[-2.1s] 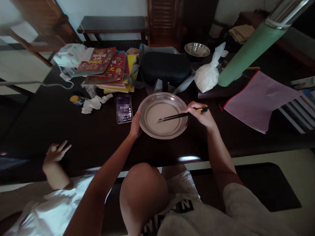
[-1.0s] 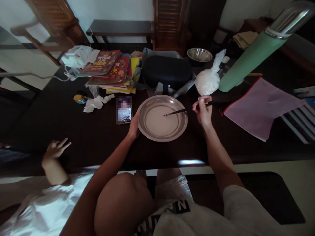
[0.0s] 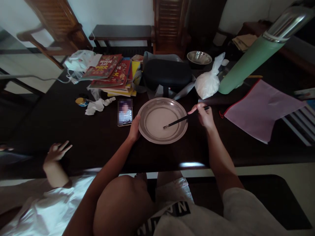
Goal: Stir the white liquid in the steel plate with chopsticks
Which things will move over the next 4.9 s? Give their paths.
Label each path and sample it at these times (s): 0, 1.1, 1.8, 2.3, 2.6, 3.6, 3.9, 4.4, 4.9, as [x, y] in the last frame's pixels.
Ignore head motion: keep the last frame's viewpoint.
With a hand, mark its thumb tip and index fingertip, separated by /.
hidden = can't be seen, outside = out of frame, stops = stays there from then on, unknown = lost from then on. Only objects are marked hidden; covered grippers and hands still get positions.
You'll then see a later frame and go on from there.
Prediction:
pair of black chopsticks: [187, 117] [188, 114] [178, 115] [186, 112] [179, 118] [186, 113] [179, 116] [183, 113] [188, 114]
right hand: [197, 104]/[192, 112] [198, 102]/[193, 109] [188, 108]/[186, 113] [193, 105]/[189, 110] [189, 109]/[186, 114] [195, 104]/[190, 109] [189, 109]/[185, 113] [192, 106]/[188, 110] [197, 103]/[192, 109]

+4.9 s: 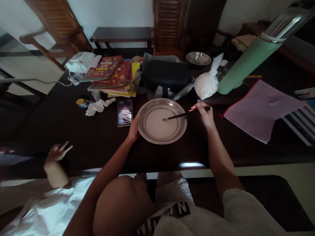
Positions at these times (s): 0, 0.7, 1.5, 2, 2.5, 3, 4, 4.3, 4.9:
pair of black chopsticks: [187, 114] [179, 117] [179, 119] [181, 115] [187, 114] [185, 118] [182, 115] [180, 119] [187, 115]
right hand: [196, 104]/[191, 109] [188, 108]/[185, 113] [188, 109]/[184, 113] [190, 107]/[186, 110] [195, 104]/[190, 110] [193, 105]/[188, 112] [190, 107]/[186, 111] [190, 108]/[186, 112] [195, 104]/[190, 110]

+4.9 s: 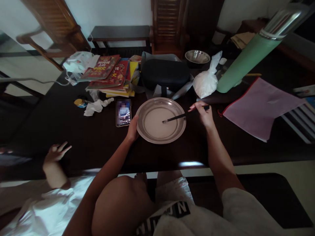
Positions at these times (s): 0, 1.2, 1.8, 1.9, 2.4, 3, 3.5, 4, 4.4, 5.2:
pair of black chopsticks: [186, 114] [186, 113] [180, 118] [178, 115] [183, 113] [184, 118] [180, 117] [182, 113] stops
right hand: [193, 103]/[189, 109] [194, 103]/[189, 108] [189, 106]/[185, 112] [187, 107]/[184, 112] [192, 104]/[187, 108] [192, 105]/[188, 111] [189, 107]/[185, 111] stops

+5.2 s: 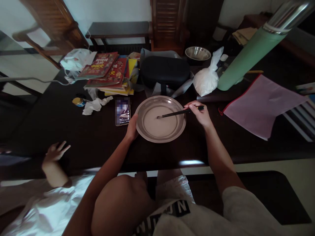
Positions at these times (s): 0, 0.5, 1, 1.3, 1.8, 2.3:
pair of black chopsticks: [180, 112] [186, 111] [187, 115] [186, 111] [186, 115] [179, 115]

